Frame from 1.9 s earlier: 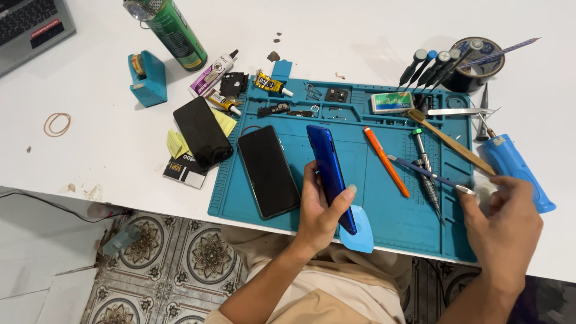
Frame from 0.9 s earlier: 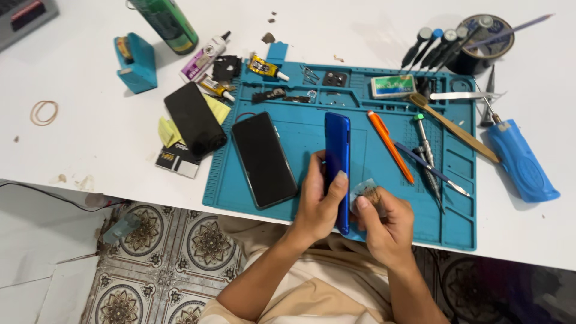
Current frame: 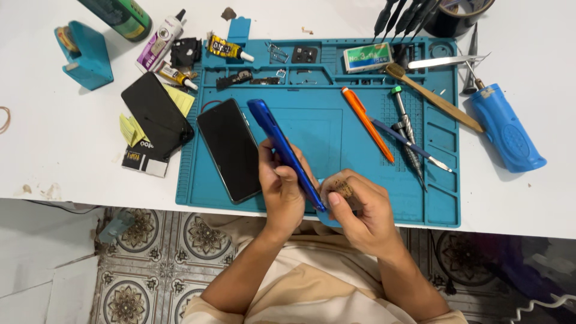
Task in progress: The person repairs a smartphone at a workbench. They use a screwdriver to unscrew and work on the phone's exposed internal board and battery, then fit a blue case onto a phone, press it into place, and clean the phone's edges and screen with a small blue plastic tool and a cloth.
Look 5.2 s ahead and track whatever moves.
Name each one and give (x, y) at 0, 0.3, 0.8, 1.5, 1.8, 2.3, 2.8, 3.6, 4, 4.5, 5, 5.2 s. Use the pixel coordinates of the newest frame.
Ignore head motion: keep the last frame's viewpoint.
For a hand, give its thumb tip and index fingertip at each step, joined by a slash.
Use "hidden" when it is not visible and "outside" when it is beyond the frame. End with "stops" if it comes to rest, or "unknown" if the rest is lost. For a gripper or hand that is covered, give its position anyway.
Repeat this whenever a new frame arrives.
blue smartphone: (286, 155) (285, 150) (298, 146) (312, 152) (312, 152) (310, 149) (299, 146) (303, 142) (261, 156) (250, 207) (254, 193) (256, 186)
clear thin plastic pick: (339, 188) (337, 191) (344, 194) (348, 207) (344, 212) (340, 213) hidden hidden (311, 208) (319, 177) (325, 166) (327, 162)
left hand: (285, 174)/(289, 142) (289, 166)/(287, 139) (303, 153)/(299, 130) (318, 155)/(307, 145) (318, 152)/(308, 144) (315, 145)/(311, 139) (299, 144)/(303, 146) (295, 140)/(307, 143) (291, 186)/(268, 133) (277, 209)/(246, 161) (258, 200)/(273, 156) (254, 191)/(277, 155)
right hand: (332, 193)/(327, 197) (328, 193)/(326, 197) (329, 197)/(330, 204) (332, 210)/(325, 219) (332, 211)/(342, 227) (330, 211)/(335, 218) (322, 209)/(329, 216) (312, 205)/(316, 204) (297, 215)/(309, 183) (321, 178)/(321, 182) (322, 169)/(323, 176) (324, 166)/(325, 172)

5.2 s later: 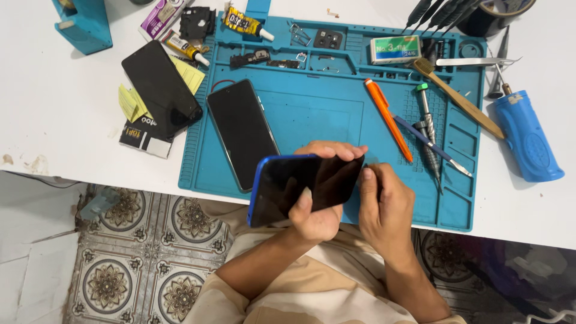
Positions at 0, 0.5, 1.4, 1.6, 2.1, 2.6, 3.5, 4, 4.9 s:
blue smartphone: (306, 189) (307, 176) (323, 209) (320, 194) (317, 191) (317, 200) (343, 211) (347, 204) (379, 150)
clear thin plastic pick: (370, 165) hidden hidden (381, 181) hidden hidden hidden hidden (451, 120)
left hand: (305, 194)/(329, 155) (308, 182)/(337, 151) (348, 200)/(360, 173) (359, 194)/(367, 170) (351, 186)/(354, 164) (347, 194)/(353, 168) (360, 206)/(367, 170) (359, 200)/(372, 171) (325, 126)/(305, 86)
right hand: (367, 169)/(365, 175) (369, 168)/(366, 169) (371, 176)/(376, 158) (375, 180)/(388, 153) (374, 176)/(377, 159) (379, 180)/(375, 167) (380, 185)/(384, 174) (380, 177)/(384, 171) (394, 189)/(404, 158)

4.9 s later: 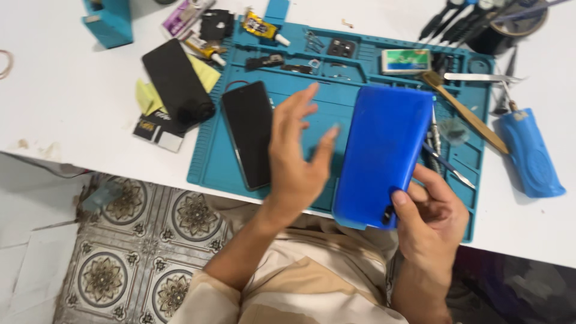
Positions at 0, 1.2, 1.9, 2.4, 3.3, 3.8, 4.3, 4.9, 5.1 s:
blue smartphone: (383, 157) (309, 156) (316, 156) (315, 155) (318, 156) (312, 155) (316, 153) (320, 154) (321, 151)
clear thin plastic pick: (454, 131) (450, 143) (347, 184) (337, 182) (345, 166) (380, 144) (387, 151) stops
light blue plastic pry card: (351, 221) (351, 221) (351, 221) (351, 221) (351, 221) (351, 221) (352, 198) (366, 170) (353, 173)
left hand: (333, 129)/(317, 90) (304, 159)/(306, 120) (310, 158)/(321, 120) (309, 160)/(317, 120) (315, 165)/(317, 124) (310, 159)/(313, 121) (313, 156)/(319, 120) (318, 159)/(321, 121) (320, 162)/(319, 122)
right hand: (396, 195)/(407, 165) (462, 157)/(460, 151) (361, 169)/(370, 158) (338, 186)/(343, 178) (341, 169)/(344, 155) (375, 153)/(397, 127) (350, 217)/(368, 196) (350, 180)/(373, 149) (343, 175)/(352, 157)

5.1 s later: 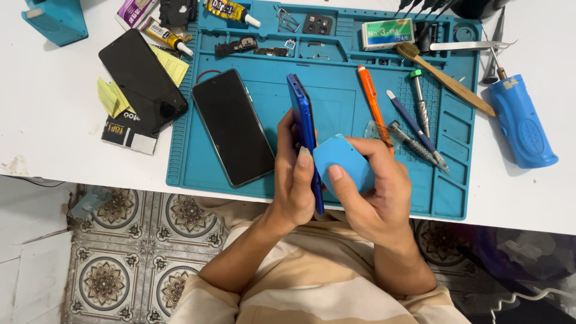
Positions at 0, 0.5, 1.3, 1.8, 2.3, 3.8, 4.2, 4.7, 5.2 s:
blue smartphone: (306, 142) (323, 143) (324, 143) (335, 142) (334, 142) (306, 144) stops
light blue plastic pry card: (342, 165) (370, 159) (364, 168) (392, 140) (383, 144) (340, 181) (344, 186) (342, 198) (342, 208)
left hand: (305, 155)/(302, 109) (326, 159)/(309, 107) (324, 156)/(309, 103) (337, 160)/(318, 101) (336, 159)/(317, 100) (298, 149)/(298, 105) stops
right hand: (332, 167)/(341, 146) (358, 152)/(367, 139) (353, 165)/(362, 152) (379, 137)/(386, 129) (370, 140)/(378, 135) (321, 176)/(330, 177) (325, 185)/(336, 185) (324, 196)/(331, 194) (323, 206)/(326, 199)

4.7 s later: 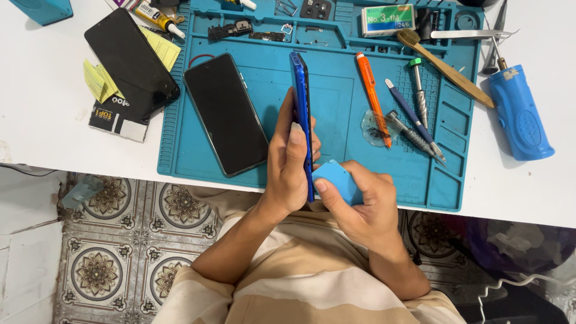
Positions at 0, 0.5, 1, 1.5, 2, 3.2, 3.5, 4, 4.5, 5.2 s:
blue smartphone: (302, 126) (302, 126) (303, 128) (303, 119) (280, 127) (275, 127) (272, 127) (260, 136) (274, 143) (286, 146)
clear thin plastic pick: (376, 128) (376, 128) (376, 128) (376, 128) (376, 128) (354, 139) (374, 134) (342, 143) (348, 150) (363, 141)
light blue plastic pry card: (337, 184) (336, 195) (335, 200) (318, 207) (360, 166) hidden hidden hidden (417, 147) (417, 147)
left hand: (294, 130)/(295, 88) (295, 129)/(297, 88) (294, 131)/(302, 92) (289, 114)/(307, 86) (274, 131)/(278, 90) (269, 129)/(265, 88) (262, 131)/(263, 87) (270, 156)/(271, 88) (269, 140)/(276, 107) (288, 148)/(299, 127)
right hand: (318, 182)/(325, 180) (316, 193)/(320, 185) (316, 199)/(320, 190) (302, 204)/(312, 198) (354, 163)/(364, 161) (352, 157)/(370, 127) (374, 133)/(372, 123) (355, 141)/(364, 136) (355, 158)/(349, 145) (364, 152)/(373, 136)

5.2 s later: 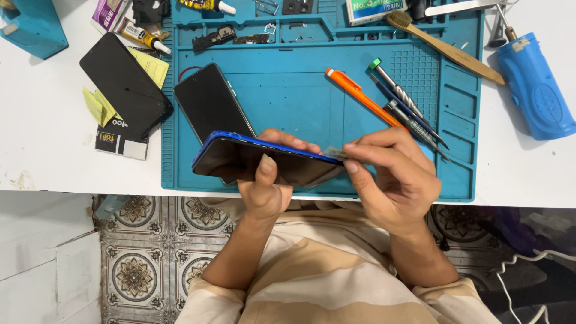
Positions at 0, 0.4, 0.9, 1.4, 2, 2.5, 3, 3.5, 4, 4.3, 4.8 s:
blue smartphone: (268, 159) (270, 157) (268, 149) (271, 153) (265, 155) (255, 153) (260, 155) (259, 154) (263, 148) stops
clear thin plastic pick: (337, 153) (324, 150) (317, 140) (302, 131) (292, 139) (283, 136) (274, 142) (286, 137) (305, 133) (306, 148) (300, 144)
left hand: (269, 162)/(281, 137) (290, 157)/(290, 133) (290, 150)/(288, 124) (304, 155)/(303, 135) (293, 158)/(299, 134) (277, 158)/(286, 131) (284, 164)/(292, 139) (274, 161)/(280, 124) (274, 146)/(281, 130) (271, 144)/(272, 131) (271, 145)/(270, 132)
right hand: (348, 159)/(354, 142) (336, 153)/(337, 140) (332, 152)/(326, 137) (314, 140)/(312, 130) (305, 135)/(302, 131) (297, 143)/(291, 133) (286, 147)/(283, 135) (300, 148)/(294, 137) (306, 140)/(309, 128) (311, 148)/(302, 131) (305, 146)/(297, 129)

